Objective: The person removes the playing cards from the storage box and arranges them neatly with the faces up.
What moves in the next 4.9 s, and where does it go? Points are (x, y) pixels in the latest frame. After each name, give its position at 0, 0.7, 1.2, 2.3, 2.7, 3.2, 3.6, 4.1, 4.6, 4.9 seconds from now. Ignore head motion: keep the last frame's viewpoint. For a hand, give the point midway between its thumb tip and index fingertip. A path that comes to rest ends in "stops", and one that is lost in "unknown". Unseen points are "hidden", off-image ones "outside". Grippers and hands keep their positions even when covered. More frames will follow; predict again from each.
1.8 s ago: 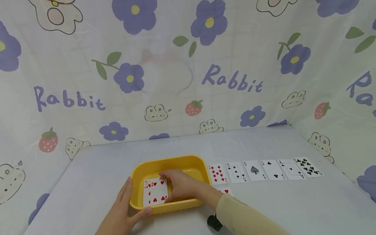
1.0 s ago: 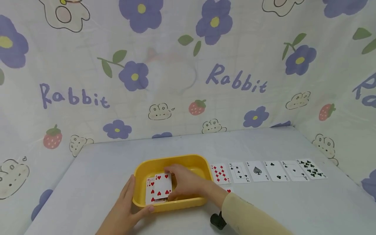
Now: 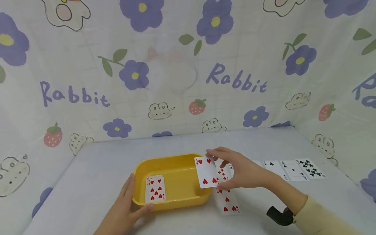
four of hearts playing card: (207, 172) (244, 180) (253, 197) (246, 196) stops
right hand: (210, 164) (243, 172) (250, 186) (238, 178) (195, 175) (163, 179) stops

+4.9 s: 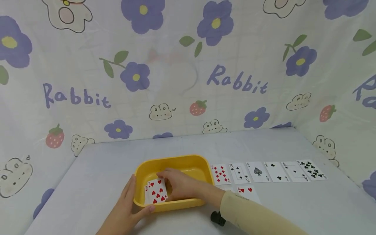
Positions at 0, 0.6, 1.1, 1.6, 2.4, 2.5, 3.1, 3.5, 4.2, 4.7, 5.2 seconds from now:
seven of hearts playing card: (157, 192) (157, 191) (160, 185) (205, 177) (268, 198) (269, 198) stops
right hand: (165, 183) (165, 182) (168, 176) (211, 168) (265, 186) (266, 186) (269, 188) (268, 189) (262, 179) (200, 182) (162, 181)

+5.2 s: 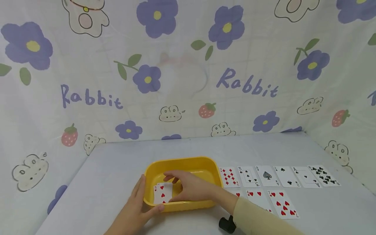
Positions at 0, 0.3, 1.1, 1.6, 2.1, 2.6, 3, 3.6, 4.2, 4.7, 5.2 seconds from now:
three of hearts playing card: (163, 195) (163, 195) (163, 194) (163, 194) (163, 191) (163, 189) (163, 189) (193, 166) (266, 194) (300, 198) (305, 200)
right hand: (171, 181) (171, 181) (171, 183) (171, 183) (170, 183) (171, 181) (170, 182) (197, 164) (264, 184) (295, 187) (301, 190)

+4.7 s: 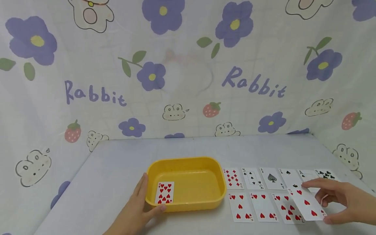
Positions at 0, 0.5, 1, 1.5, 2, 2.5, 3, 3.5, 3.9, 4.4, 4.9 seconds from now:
three of hearts playing card: (307, 203) (312, 205) stops
right hand: (301, 192) (307, 195) (306, 196) (276, 178) (203, 177) (184, 176) (172, 181) (172, 181) (174, 183) (178, 182) (178, 177)

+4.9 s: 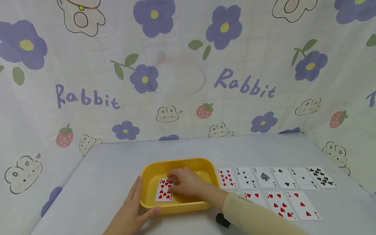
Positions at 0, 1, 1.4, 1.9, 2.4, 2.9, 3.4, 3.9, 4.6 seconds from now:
right hand: (173, 178) (170, 182) (169, 182) (170, 182) (170, 184) stops

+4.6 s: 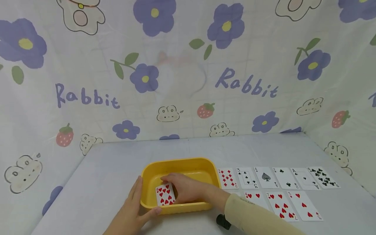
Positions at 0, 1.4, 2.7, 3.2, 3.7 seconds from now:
ten of hearts playing card: (166, 195) (190, 182) (331, 199) (330, 204) (327, 205)
right hand: (169, 186) (192, 174) (314, 184) (317, 189) (315, 193)

